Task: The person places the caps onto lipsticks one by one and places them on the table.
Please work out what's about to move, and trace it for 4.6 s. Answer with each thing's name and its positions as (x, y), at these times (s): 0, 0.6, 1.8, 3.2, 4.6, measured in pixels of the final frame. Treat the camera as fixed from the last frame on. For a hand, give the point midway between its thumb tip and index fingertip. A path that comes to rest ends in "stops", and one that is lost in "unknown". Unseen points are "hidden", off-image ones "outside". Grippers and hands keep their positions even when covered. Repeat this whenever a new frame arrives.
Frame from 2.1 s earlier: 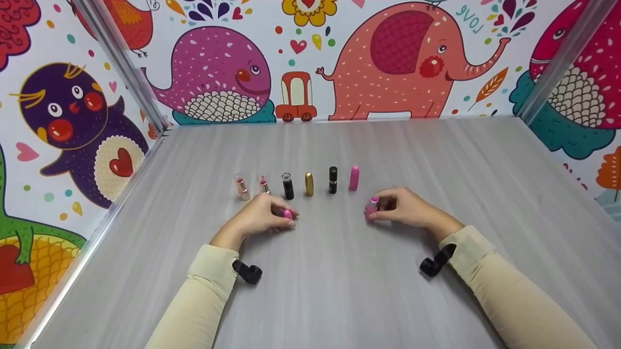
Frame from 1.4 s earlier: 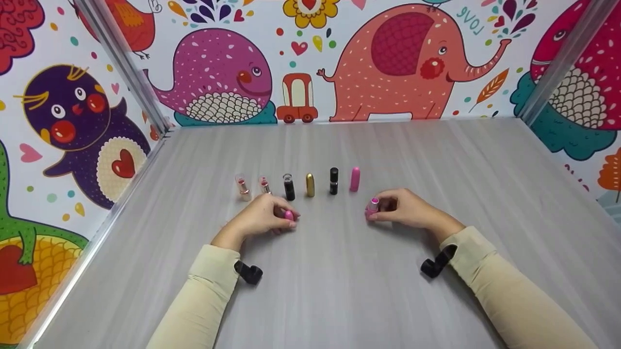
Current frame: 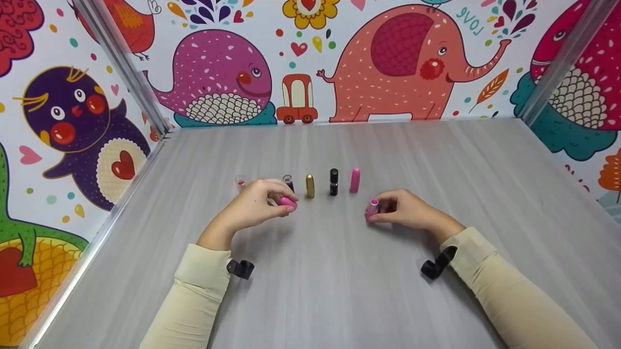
pink lipstick cap: (287, 203) (286, 197) (291, 199) (299, 205) (303, 199)
left hand: (296, 211) (297, 205) (301, 207) (308, 214) (310, 207)

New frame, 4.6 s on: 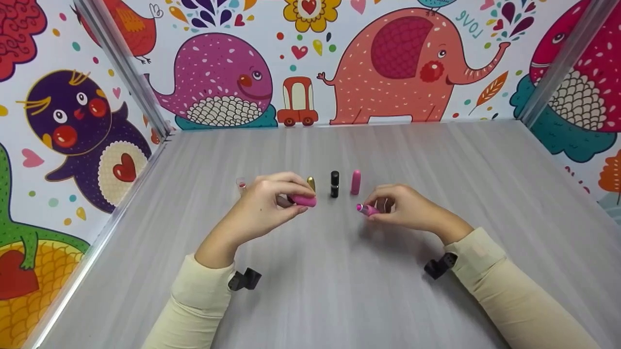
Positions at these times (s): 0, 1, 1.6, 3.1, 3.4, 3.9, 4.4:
pink lipstick cap: (304, 201) (319, 205) (325, 211) (333, 222) (336, 226) stops
pink lipstick tube: (369, 210) (358, 218) (351, 221) (353, 226) stops
left hand: (311, 209) (328, 214) (331, 219) (338, 231) stops
right hand: (366, 220) (355, 229) (347, 233) (346, 238) stops

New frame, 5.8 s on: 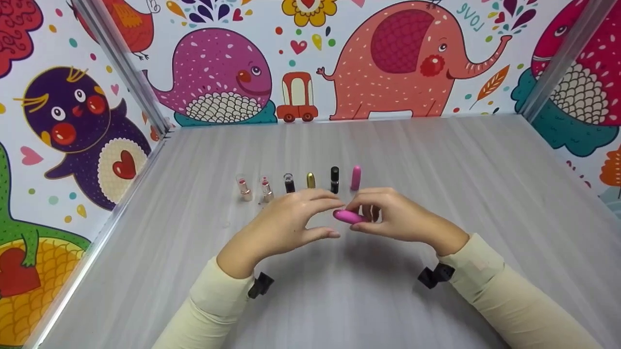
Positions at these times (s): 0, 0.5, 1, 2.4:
pink lipstick cap: (344, 215) (359, 201) (376, 176) (375, 174)
pink lipstick tube: (357, 219) (363, 209) (377, 184) (373, 185)
left hand: (341, 225) (336, 221) (324, 207) (315, 203)
right hand: (347, 227) (356, 215) (372, 191) (372, 188)

